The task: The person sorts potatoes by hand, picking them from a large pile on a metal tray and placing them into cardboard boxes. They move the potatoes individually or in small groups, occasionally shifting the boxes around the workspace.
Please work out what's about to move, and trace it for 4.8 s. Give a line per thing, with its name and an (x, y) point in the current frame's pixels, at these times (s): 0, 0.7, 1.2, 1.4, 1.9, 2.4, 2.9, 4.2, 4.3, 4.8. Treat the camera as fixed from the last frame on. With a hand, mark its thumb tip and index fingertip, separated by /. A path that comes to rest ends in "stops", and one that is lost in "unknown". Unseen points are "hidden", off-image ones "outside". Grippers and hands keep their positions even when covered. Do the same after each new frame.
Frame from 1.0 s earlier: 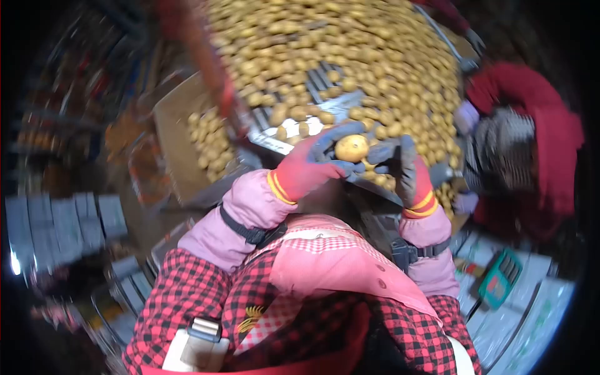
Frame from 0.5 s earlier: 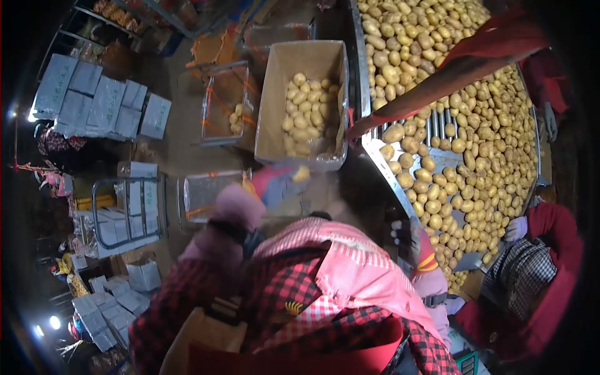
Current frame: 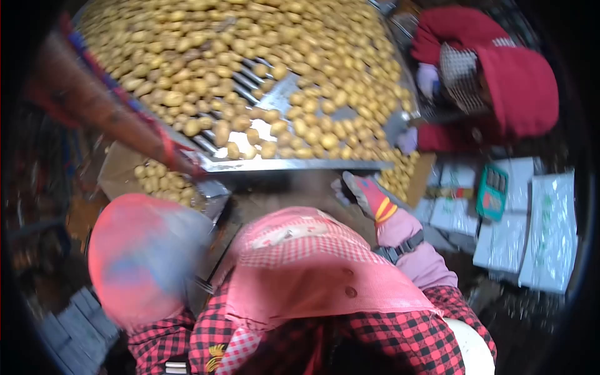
left hand: (198, 258)/(195, 225) (509, 326)/(566, 245) (486, 165)/(478, 134) (363, 157)/(367, 143) (350, 154)/(352, 146) (345, 156)/(348, 153) (378, 181)/(378, 174) (362, 202)/(357, 195) (359, 200)/(355, 192) (359, 198)/(353, 191)
right hand: (345, 174)/(335, 186) (396, 261)/(385, 258) (393, 247)/(388, 247) (377, 256)/(374, 256) (379, 257)/(374, 258) (373, 256)/(369, 257) (406, 229)/(407, 226) (392, 169)/(392, 158) (401, 161)/(404, 152) (394, 179)/(397, 167)

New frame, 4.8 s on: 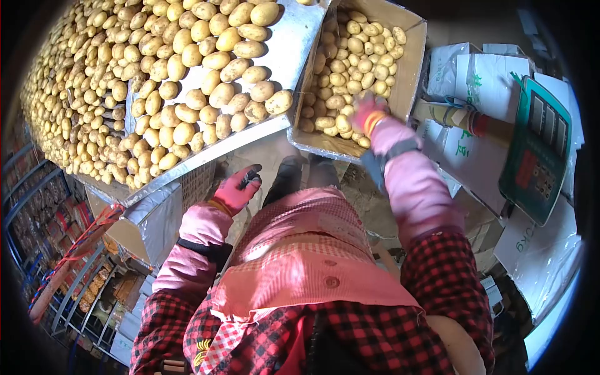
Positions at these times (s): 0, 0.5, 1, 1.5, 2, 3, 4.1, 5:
large yellow potato: hidden hidden hidden (360, 104) (364, 124) (197, 29) hidden hidden
left hand: (258, 182)/(258, 168) (252, 185)/(253, 172) (252, 186)/(251, 172) (254, 188)/(256, 173) (229, 195)/(237, 176) (156, 181)/(166, 178) (202, 173)/(222, 167) (296, 140)/(292, 143)
right hand: (353, 113)/(358, 90) (338, 140)/(332, 124) (338, 108)/(336, 100) (372, 109)/(368, 112) (371, 129)/(363, 138) (196, 40)/(200, 17) (372, 205)/(383, 201) (401, 124)/(398, 120)

